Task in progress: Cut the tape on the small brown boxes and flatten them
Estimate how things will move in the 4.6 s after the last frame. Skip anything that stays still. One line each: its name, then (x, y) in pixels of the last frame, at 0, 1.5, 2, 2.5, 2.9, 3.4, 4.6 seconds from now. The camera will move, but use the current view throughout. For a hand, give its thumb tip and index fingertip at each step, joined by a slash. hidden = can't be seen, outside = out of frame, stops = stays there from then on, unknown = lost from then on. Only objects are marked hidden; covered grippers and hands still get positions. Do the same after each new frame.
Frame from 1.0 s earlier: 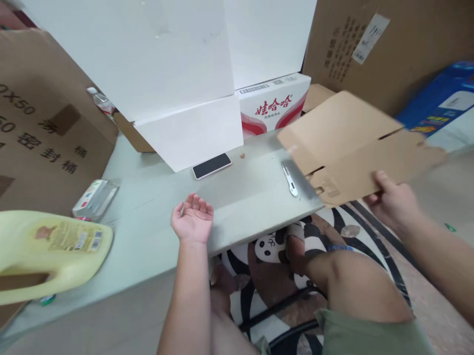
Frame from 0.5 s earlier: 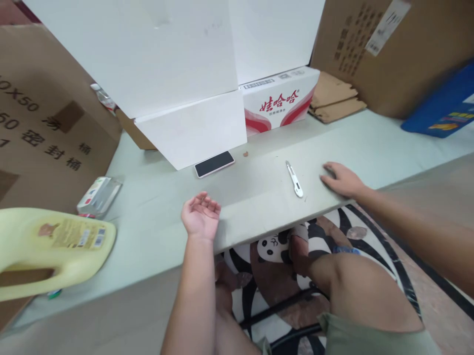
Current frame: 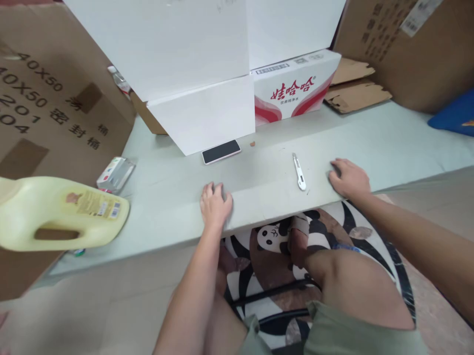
small open brown cardboard box: (149, 116) (149, 116) (149, 116) (151, 132) (152, 148) (230, 170) (245, 195)
left hand: (226, 194)/(223, 186) (228, 197)/(224, 188) (155, 140)/(154, 131) unknown
right hand: (330, 171)/(328, 163) (329, 175)/(327, 166) (324, 180)/(324, 168) (327, 175)/(326, 168) (329, 171)/(328, 166) (331, 170)/(330, 164) (277, 181)/(283, 166)

